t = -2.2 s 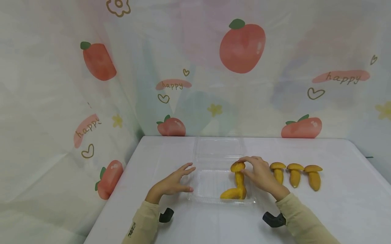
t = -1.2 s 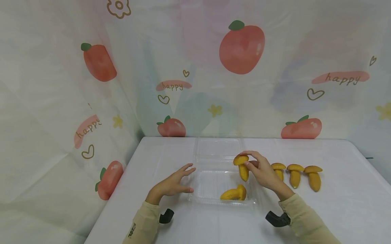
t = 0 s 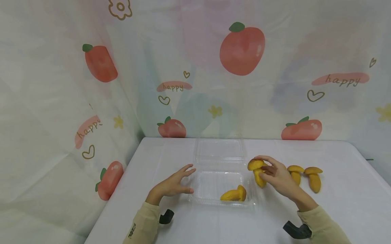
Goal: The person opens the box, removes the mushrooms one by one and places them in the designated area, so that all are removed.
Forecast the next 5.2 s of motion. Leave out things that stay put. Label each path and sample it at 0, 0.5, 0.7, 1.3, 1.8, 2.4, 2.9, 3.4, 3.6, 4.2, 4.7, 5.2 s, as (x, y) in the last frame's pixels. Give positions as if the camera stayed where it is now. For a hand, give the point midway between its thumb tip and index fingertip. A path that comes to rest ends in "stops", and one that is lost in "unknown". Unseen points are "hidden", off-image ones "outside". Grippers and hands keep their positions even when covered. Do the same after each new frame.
yellow toy mushroom: (258, 172) (268, 170) (273, 170) (282, 168) (289, 166) (296, 166) (305, 165) (313, 165) (316, 166) (330, 169) (335, 176) (333, 179)
right hand: (262, 166) (273, 165) (278, 164) (288, 162) (294, 160) (301, 159) (310, 158) (318, 157) (320, 158) (336, 160) (343, 167) (343, 172)

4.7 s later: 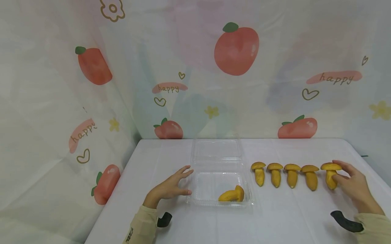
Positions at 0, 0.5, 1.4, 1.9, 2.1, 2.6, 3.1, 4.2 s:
right hand: (339, 164) (339, 170) (341, 164) (335, 158) (325, 155) (302, 154) (275, 163) (245, 184)

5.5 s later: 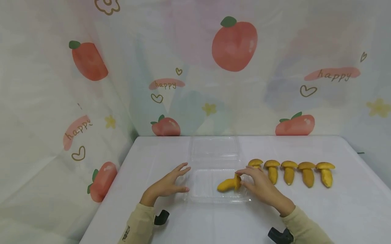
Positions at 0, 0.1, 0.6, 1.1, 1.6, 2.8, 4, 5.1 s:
yellow toy mushroom: (230, 184) (230, 183) (228, 186) (226, 186) (229, 182) (251, 164) (281, 167) (291, 155)
right hand: (244, 179) (243, 180) (243, 184) (241, 186) (241, 187) (261, 161) (291, 149) (301, 143)

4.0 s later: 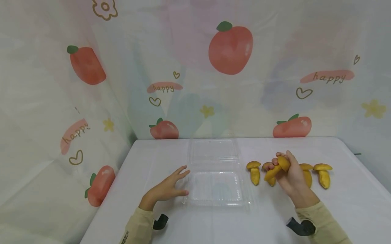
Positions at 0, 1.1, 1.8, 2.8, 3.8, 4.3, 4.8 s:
yellow toy mushroom: (278, 168) (288, 156) (297, 157) (311, 161) (317, 162) (321, 163) (331, 163)
right hand: (288, 151) (298, 144) (303, 149) (314, 155) (320, 155) (325, 155) (335, 155)

